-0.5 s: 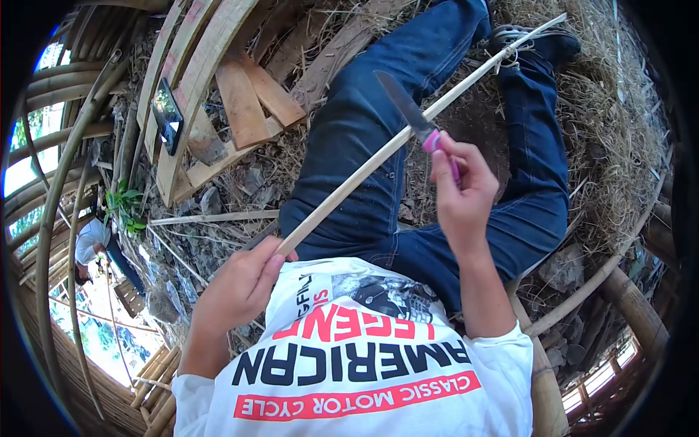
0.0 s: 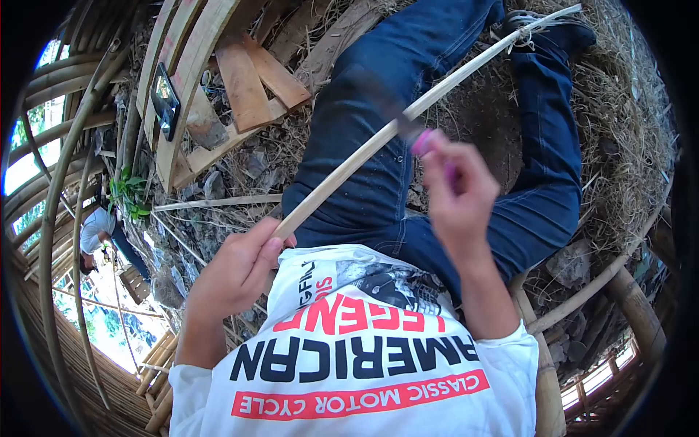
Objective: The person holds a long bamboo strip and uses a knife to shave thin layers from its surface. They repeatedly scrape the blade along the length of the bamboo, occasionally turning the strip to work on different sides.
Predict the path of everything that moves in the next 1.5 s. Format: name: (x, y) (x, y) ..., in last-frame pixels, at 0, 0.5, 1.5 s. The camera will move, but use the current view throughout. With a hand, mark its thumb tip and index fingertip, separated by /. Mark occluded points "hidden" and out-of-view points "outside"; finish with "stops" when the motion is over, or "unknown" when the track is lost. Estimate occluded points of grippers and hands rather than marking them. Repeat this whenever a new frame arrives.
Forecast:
long bamboo strip: (406, 117) (447, 88) hidden
knife with pink handle: (411, 131) (399, 149) (550, 235)
left hand: (278, 238)/(286, 241) (269, 244)/(280, 250) (516, 106)/(524, 101)
right hand: (425, 153)/(428, 143) (415, 164)/(418, 156) (548, 255)/(559, 243)

